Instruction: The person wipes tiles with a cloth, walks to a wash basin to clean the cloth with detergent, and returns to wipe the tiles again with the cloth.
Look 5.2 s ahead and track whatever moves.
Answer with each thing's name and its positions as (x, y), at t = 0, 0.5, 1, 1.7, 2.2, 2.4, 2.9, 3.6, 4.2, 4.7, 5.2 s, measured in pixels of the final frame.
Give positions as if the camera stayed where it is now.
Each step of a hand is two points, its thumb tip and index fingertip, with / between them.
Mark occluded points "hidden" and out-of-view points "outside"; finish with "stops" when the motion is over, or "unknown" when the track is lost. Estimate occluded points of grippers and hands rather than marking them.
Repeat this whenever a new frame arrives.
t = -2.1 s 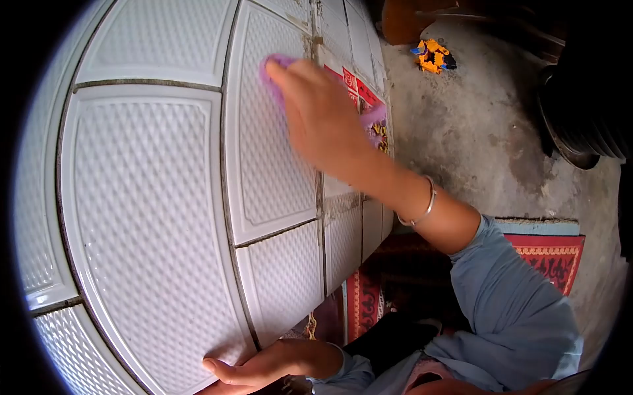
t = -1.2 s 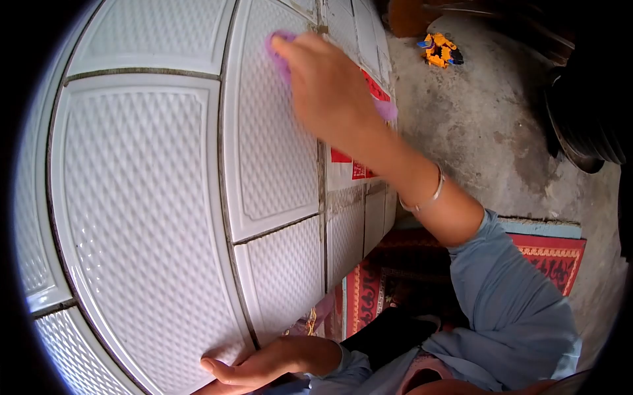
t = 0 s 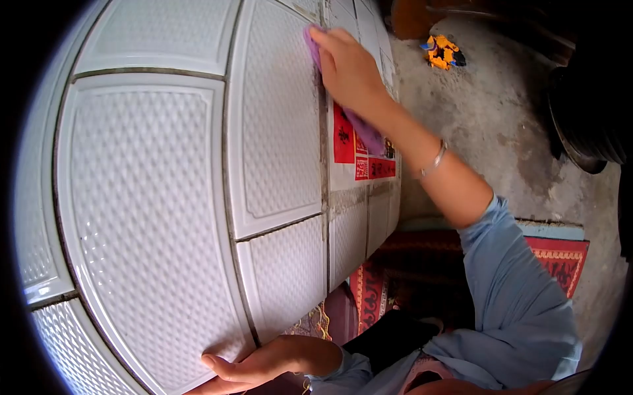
purple cleaning cloth: (360, 128) (321, 89) (315, 34) (358, 101) (313, 55) (313, 27) (350, 56) (355, 78) (354, 88) (346, 92) (334, 90)
left hand: (197, 353)/(171, 383) (196, 354)/(170, 373) (199, 364)/(171, 378) (211, 372)/(181, 369) (216, 361)/(188, 365) (213, 364)/(182, 379) (212, 361)/(182, 377) (215, 361)/(183, 380) (215, 357)/(184, 377) (219, 354)/(184, 372) (219, 356)/(186, 376)
right hand: (323, 44)/(312, 27) (334, 95)/(321, 73) (325, 48)/(318, 37) (317, 105)/(305, 83) (321, 58)/(306, 42) (319, 39)/(311, 26) (318, 62)/(305, 47) (335, 97)/(323, 72) (327, 118)/(317, 87) (328, 126)/(320, 97) (325, 124)/(314, 95)

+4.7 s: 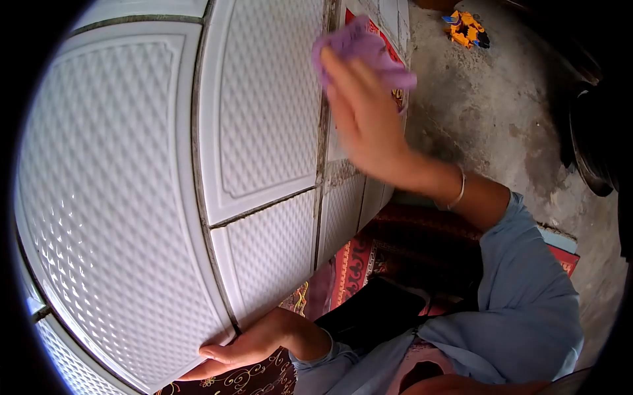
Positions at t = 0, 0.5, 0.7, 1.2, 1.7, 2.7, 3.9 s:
purple cleaning cloth: (360, 49) (346, 45) (364, 90) (367, 59) (384, 13) (403, 46) outside
right hand: (333, 87)/(326, 51) (330, 84)/(320, 48) (332, 141)/(321, 104) (328, 91)/(320, 52) (348, 22)/outside (351, 27)/outside (312, 33)/outside

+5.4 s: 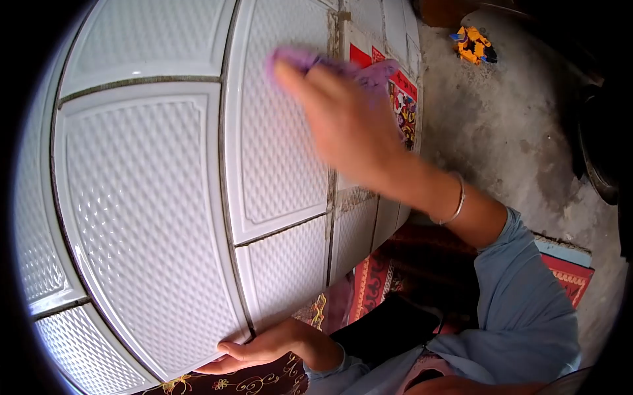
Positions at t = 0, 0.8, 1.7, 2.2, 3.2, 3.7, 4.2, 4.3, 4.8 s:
purple cleaning cloth: (348, 73) (347, 65) (302, 31) (284, 103) (353, 123) (349, 155) (360, 169) (360, 171) (338, 126)
left hand: (216, 342)/(187, 359) (217, 341)/(188, 357) (216, 344)/(188, 356) (218, 343)/(186, 356) (215, 346)/(188, 358) (230, 326)/(197, 347) (226, 326)/(191, 336) (226, 326)/(192, 341) (217, 344)/(186, 355)
right hand: (310, 96)/(287, 66) (309, 94)/(290, 57) (274, 71)/(241, 42) (306, 136)/(275, 109) (328, 158)/(316, 122) (338, 115)/(334, 83) (341, 125)/(337, 95) (337, 126)/(334, 95) (320, 147)/(306, 110)

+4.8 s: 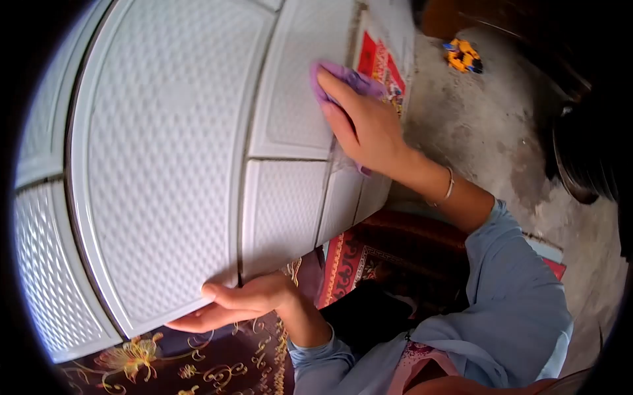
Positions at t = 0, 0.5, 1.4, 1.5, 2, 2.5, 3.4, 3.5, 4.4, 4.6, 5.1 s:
purple cleaning cloth: (348, 81) (364, 72) (359, 111) (354, 92) (371, 109) (382, 101) (359, 178) (364, 178) (398, 174) (390, 188) (388, 196)
left hand: (201, 287)/(158, 311) (198, 289)/(160, 317) (199, 282)/(159, 312) (199, 280)/(159, 311) (201, 283)/(159, 306) (207, 281)/(160, 307) (207, 282)/(159, 301) (208, 283)/(160, 303) (212, 278)/(165, 306) (208, 289)/(170, 307) (204, 282)/(162, 304)
right hand: (328, 98)/(324, 64) (342, 94)/(338, 64) (331, 134)/(342, 92) (337, 107)/(344, 72) (345, 137)/(345, 102) (359, 110)/(362, 78) (346, 207)/(332, 196) (350, 210)/(335, 200) (376, 184)/(381, 176) (371, 208)/(372, 202) (375, 200)/(382, 190)

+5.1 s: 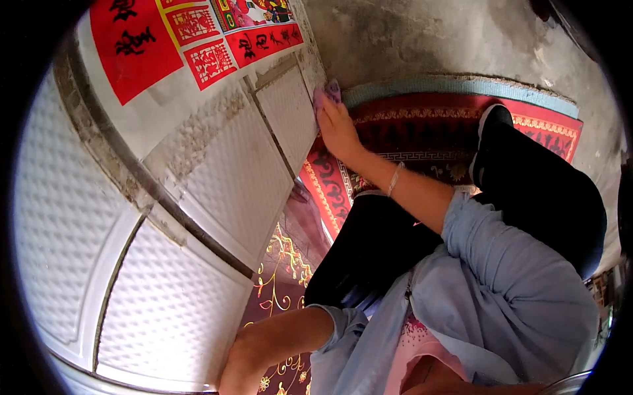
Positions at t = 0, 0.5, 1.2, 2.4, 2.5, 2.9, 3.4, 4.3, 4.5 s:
purple cleaning cloth: (328, 95) (340, 131) (304, 94) (310, 124) (304, 108) (311, 112) (305, 88) (304, 82) (290, 121)
right hand: (314, 111)/(317, 90) (311, 131)/(307, 103) (307, 115)/(304, 85) (314, 137)/(307, 111) (313, 126)/(305, 101) (322, 123)/(312, 104) (315, 103)/(304, 84) (303, 90)/(304, 77) (289, 123)/(288, 98)

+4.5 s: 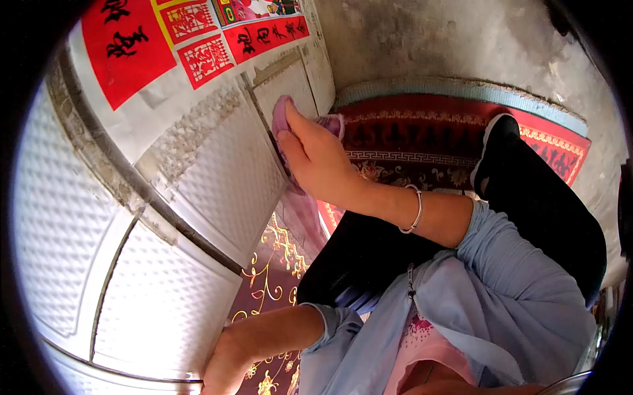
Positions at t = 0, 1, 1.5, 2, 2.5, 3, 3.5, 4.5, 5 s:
purple cleaning cloth: (289, 118) (269, 93) (331, 94) (317, 94) (306, 94) (303, 87) (308, 91) (300, 103) (303, 100)
right hand: (288, 120)/(288, 94) (274, 103)/(272, 71) (332, 65)/(319, 74) (308, 68)/(308, 72) (302, 80)/(308, 76) (303, 72)/(306, 68) (305, 69)/(309, 68) (298, 80)/(303, 77) (300, 82)/(306, 80)

